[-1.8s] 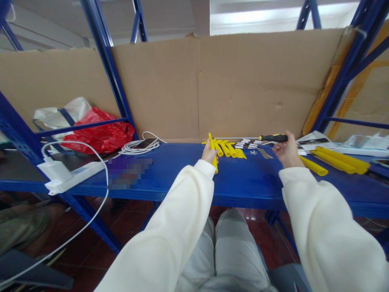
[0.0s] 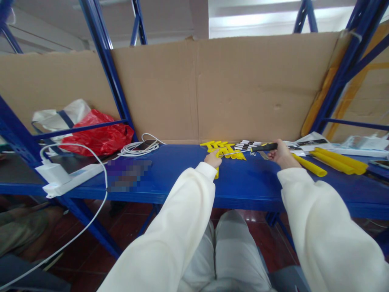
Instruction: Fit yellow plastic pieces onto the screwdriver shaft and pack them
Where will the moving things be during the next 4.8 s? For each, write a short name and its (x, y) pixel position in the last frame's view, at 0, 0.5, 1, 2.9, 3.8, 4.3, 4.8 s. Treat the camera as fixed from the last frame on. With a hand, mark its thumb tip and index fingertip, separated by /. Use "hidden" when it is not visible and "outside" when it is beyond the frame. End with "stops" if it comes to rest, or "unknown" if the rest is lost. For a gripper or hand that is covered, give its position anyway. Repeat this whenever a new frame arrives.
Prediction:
black-handled screwdriver: (252, 149) (240, 158) stops
yellow plastic scraper handle: (216, 164) (217, 164) (218, 164) (219, 166) (220, 163) (211, 148) (206, 139)
black and white packaging card: hidden hidden hidden hidden (252, 132) (238, 134) (228, 138)
right hand: (270, 142)/(271, 145) (257, 153)/(258, 156) (257, 155)/(259, 156) (250, 144)/(256, 143) (260, 132)/(266, 129) (243, 137)/(247, 137) (232, 141)/(238, 141)

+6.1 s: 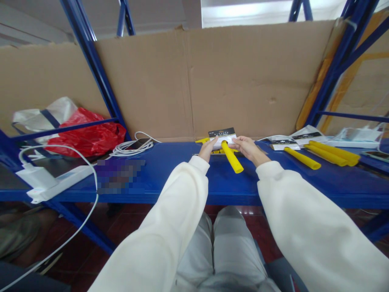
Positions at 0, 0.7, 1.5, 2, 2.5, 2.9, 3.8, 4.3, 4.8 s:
left hand: (221, 134)/(220, 137) (220, 144)/(217, 136) (232, 153)/(225, 147) (233, 155)/(229, 146) (234, 157)/(226, 139) (232, 156)/(224, 133) (233, 154)/(220, 131) (233, 154)/(220, 130) (231, 156)/(224, 131)
right hand: (226, 138)/(235, 139) (227, 138)/(236, 139) (229, 137)/(237, 138) (232, 135)/(241, 138) (233, 138)/(242, 136) (233, 139)/(240, 137) (230, 138)/(238, 140) (222, 144)/(229, 140) (226, 148)/(224, 141)

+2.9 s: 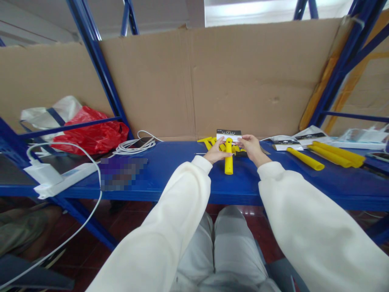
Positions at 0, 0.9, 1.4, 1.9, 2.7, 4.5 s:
yellow plastic scraper handle: (229, 157) (229, 157) (230, 156) (238, 157) (289, 144) hidden
black and white packaging card: (229, 135) (227, 135) (225, 133) (227, 134) (277, 124) hidden
left hand: (234, 156)/(226, 133) (235, 154)/(223, 131) (235, 153)/(222, 130) (233, 155)/(226, 131) (226, 151)/(224, 134) (214, 152)/(216, 147)
right hand: (236, 139)/(243, 137) (233, 137)/(240, 140) (224, 144)/(231, 139) (228, 147)/(226, 140) (275, 137)/(273, 129) unknown

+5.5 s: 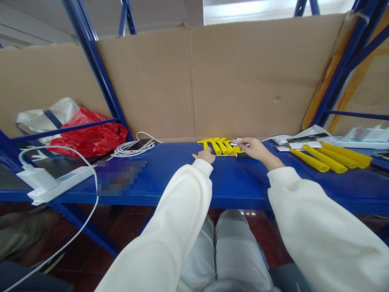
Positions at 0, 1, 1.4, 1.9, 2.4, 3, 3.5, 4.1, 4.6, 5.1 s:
yellow plastic scraper handle: (205, 145) (204, 146) (202, 143) (221, 136) (233, 140) (234, 146) (233, 146) (226, 146) (219, 152) (214, 154)
left hand: (211, 157)/(212, 152) (205, 151)/(202, 149) (202, 144)/(203, 145) (211, 140)/(214, 139) (219, 146)/(220, 140) (227, 157)/(227, 155) (227, 157)/(226, 155) (220, 157)/(220, 152) (216, 155)/(218, 150) (217, 154)/(217, 150)
right hand: (239, 144)/(233, 145) (244, 145)/(240, 144) (237, 137)/(236, 135) (239, 137)/(240, 133) (249, 131)/(248, 130) (247, 135)/(248, 131) (245, 135)/(246, 131) (238, 138)/(239, 135) (228, 149)/(228, 148) (227, 151)/(222, 153)

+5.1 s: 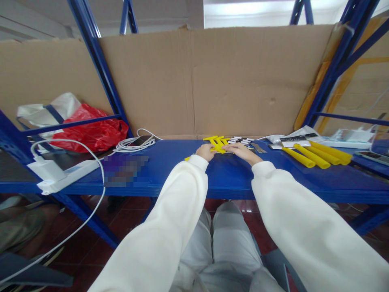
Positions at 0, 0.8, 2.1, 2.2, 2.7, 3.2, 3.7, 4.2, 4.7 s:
metal scraper blade: (258, 148) (258, 148) (258, 148) (258, 148) (259, 147) (261, 140) (227, 139) (226, 145) (226, 144)
right hand: (224, 148)/(220, 150) (236, 153)/(232, 151) (255, 145)/(264, 148) (255, 145)/(264, 148) (256, 147)/(265, 148) (260, 143)/(261, 143) (233, 144)/(237, 144) (228, 151)/(227, 147) (227, 150)/(230, 149)

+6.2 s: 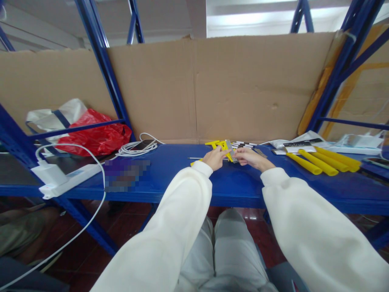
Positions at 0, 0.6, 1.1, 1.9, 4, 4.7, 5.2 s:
metal scraper blade: (231, 150) (239, 155) (233, 153) (230, 151) (229, 151) (230, 152) hidden
small yellow clamp plate: hidden hidden hidden hidden (244, 152) (237, 135) hidden
left hand: (224, 156)/(231, 151) (227, 159)/(236, 153) (226, 155)/(231, 148) (223, 156)/(227, 150) (223, 155)/(228, 149) (223, 155)/(227, 150) (223, 156)/(224, 144)
right hand: (228, 156)/(237, 155) (230, 146)/(238, 150) (245, 142)/(246, 147) unknown

